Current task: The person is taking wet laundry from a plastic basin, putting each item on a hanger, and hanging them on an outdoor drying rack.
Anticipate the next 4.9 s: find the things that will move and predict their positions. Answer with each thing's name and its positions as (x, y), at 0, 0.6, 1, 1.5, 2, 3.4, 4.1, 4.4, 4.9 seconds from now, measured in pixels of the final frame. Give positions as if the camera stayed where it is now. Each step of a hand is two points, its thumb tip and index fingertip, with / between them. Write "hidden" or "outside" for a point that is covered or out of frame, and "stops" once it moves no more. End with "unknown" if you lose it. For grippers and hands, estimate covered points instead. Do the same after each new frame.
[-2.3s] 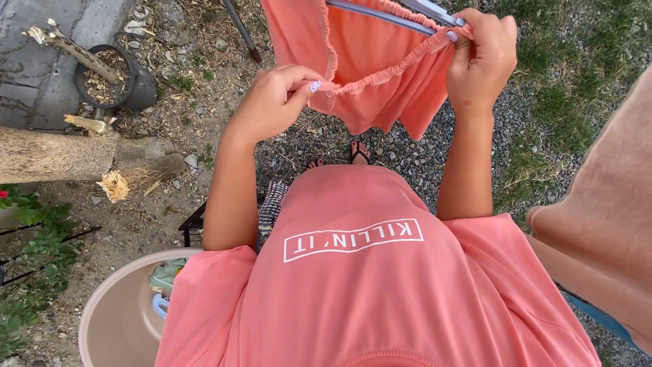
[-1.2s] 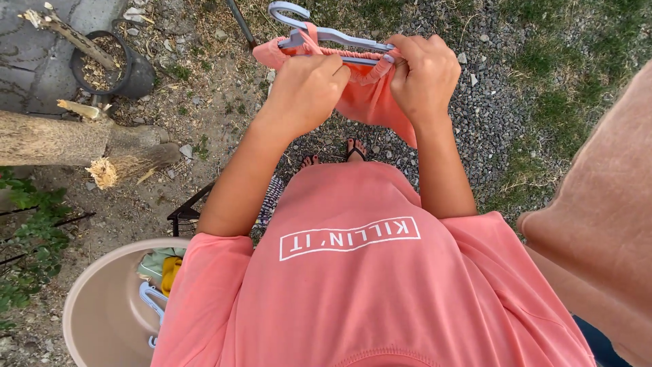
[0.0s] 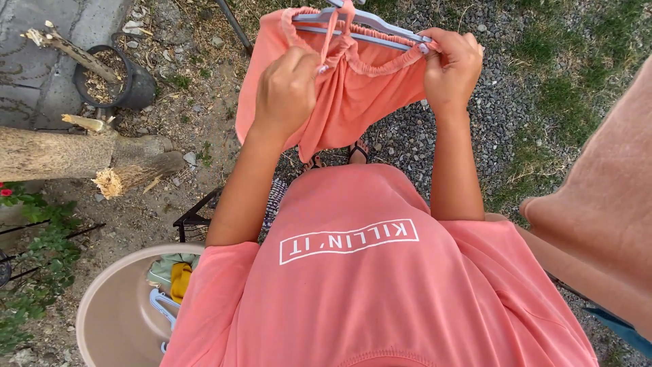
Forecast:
coral pink top with straps: (341, 87) (336, 94) (365, 97) (354, 92) (385, 11) outside outside stops
light blue plastic hanger: (354, 24) (355, 45) (366, 58) (410, 15) outside outside outside outside hidden
left hand: (311, 67)/(317, 63) (303, 52)/(315, 47) (333, 69)/(346, 51) (378, 18)/(391, 7) outside outside outside outside (346, 132)/(335, 132)
right hand: (433, 48)/(420, 36) (432, 38)/(419, 34) (407, 46)/(383, 46) outside outside outside outside outside (328, 54)/(315, 69)

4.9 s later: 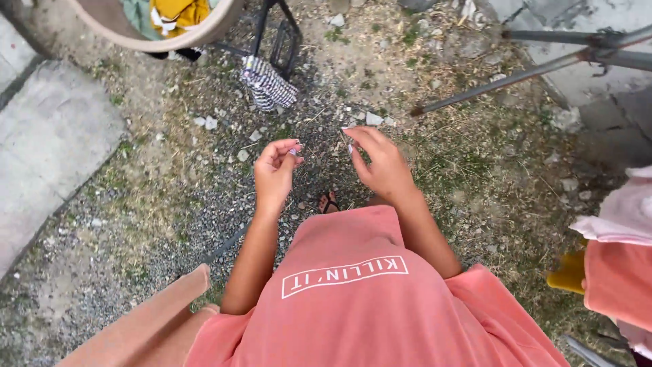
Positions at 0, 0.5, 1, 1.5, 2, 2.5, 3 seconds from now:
mustard yellow garment: (179, 13) (179, 13) (179, 13) (179, 13) outside outside outside
small beige cloth: hidden (193, 35) (193, 35) (193, 35) (181, 38) outside outside
left hand: (295, 154)/(297, 144) (220, 121)/(221, 111) (173, 39)/(174, 32) (130, 13)/(133, 8) outside outside outside
right hand: (357, 149)/(346, 133) (289, 92)/(283, 86) (200, 4)/(199, 2) (209, 34)/(210, 38) (182, 33)/(182, 37) outside outside

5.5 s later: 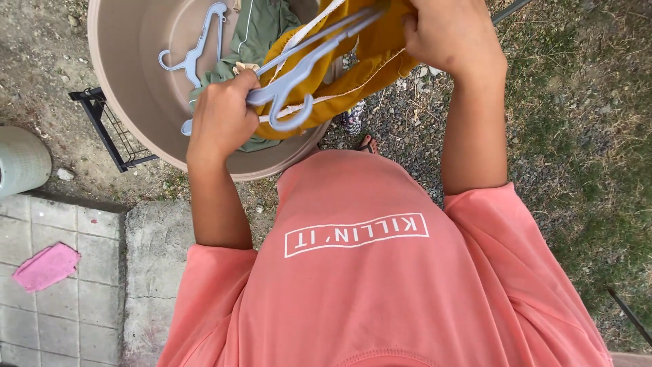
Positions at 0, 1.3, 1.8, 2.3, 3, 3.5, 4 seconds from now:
mustard yellow garment: (341, 66) (329, 75) (357, 60) (339, 44) (357, 60) (407, 49) (470, 90)
light blue plastic hanger: (295, 73) (291, 49) (439, 6) (375, 12) (446, 13) (455, 46) (558, 46)
left hand: (236, 112)/(251, 94) (260, 74)/(255, 61) (210, 56)/(241, 54) (232, 78)/outside (305, 129)/(324, 111) (361, 29)/(388, 29) (491, 45)/(513, 33)
right hand: (417, 16)/(420, 10) (399, 19)/outside outside/(506, 4) (482, 36)/(468, 24) (491, 36)/(481, 27) (541, 55)/(528, 62) (637, 137)/(630, 114)

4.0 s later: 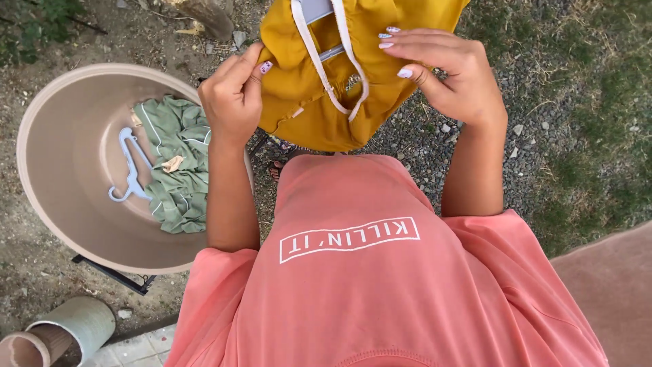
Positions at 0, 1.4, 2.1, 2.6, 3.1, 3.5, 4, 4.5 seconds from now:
mustard yellow garment: (341, 71) outside outside outside outside outside outside hidden
light blue plastic hanger: (321, 20) outside hidden hidden hidden hidden hidden hidden
left hand: (257, 64)/(261, 45) outside outside outside outside (363, 109)/(354, 103) (319, 220)/(311, 218) (240, 246)/(235, 244)
right hand: (402, 66)/(386, 50) outside outside outside outside (404, 48)/(378, 46) (324, 162)/(314, 168) (221, 180)/(212, 182)

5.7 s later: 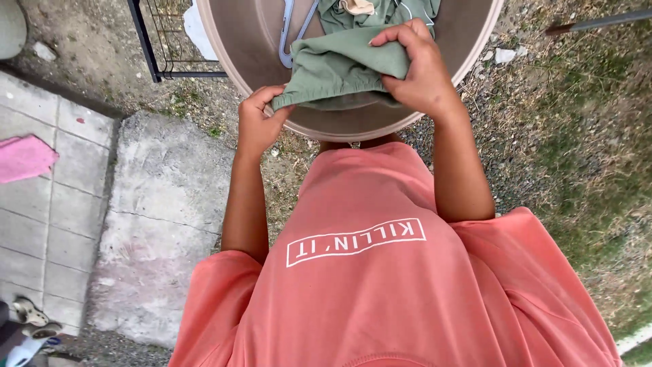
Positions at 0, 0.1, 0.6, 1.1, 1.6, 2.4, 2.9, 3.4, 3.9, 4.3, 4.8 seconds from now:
green shorts: (341, 71) (349, 72) (348, 78) (355, 73) (398, 97) (344, 93) (363, 99) (374, 73) (372, 61) (377, 83) (339, 87)
left hand: (293, 105)/(291, 91) (297, 111)/(296, 91) (309, 88)/(310, 84) (294, 78)/(276, 65) (374, 102)/(385, 87) (369, 59)/(397, 50) (208, 75)/(273, 72) (329, 67)/(283, 90) (320, 84)/(315, 22) (278, 106)/(313, 83) (285, 34)/(277, 24)
right hand: (389, 75)/(376, 43) (417, 75)/(391, 53) (404, 72)/(401, 45) (457, 60)/(432, 51) (420, 92)/(398, 107) (373, 109)/(353, 105) (488, 142)/(453, 89) (473, 57)/(503, 81) (468, 107)/(464, 67) (485, 100)/(451, 90) (412, 91)/(391, 79)

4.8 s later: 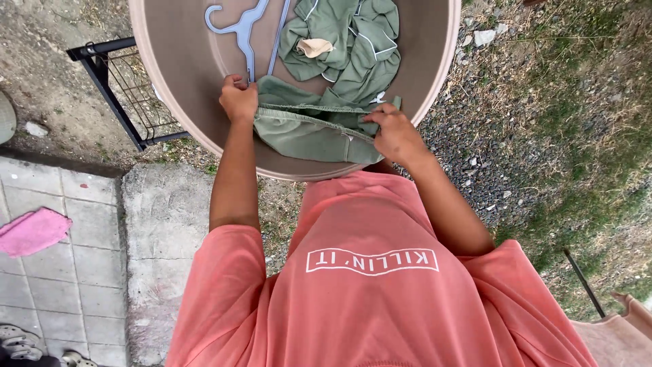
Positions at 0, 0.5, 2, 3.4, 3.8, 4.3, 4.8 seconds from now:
green shorts: (316, 127) (310, 106) (394, 162) (423, 178) (365, 140) (365, 180) (363, 197)
light blue plastic hanger: (250, 28) (257, 23) (378, 101) (409, 97) (399, 92) (348, 129) (363, 135)
left hand: (253, 87)/(244, 79) (261, 59)/(250, 57) (335, 190)/(305, 179) (307, 233)/(347, 218) (329, 219)/(337, 213) (260, 184)/(232, 210) (239, 209)/(257, 216)
right hand: (384, 130)/(362, 121) (375, 123)/(358, 105) (508, 116)/(486, 100) (536, 115)/(519, 101) (524, 110)/(513, 96) (489, 144)/(472, 130) (486, 142)/(457, 128)

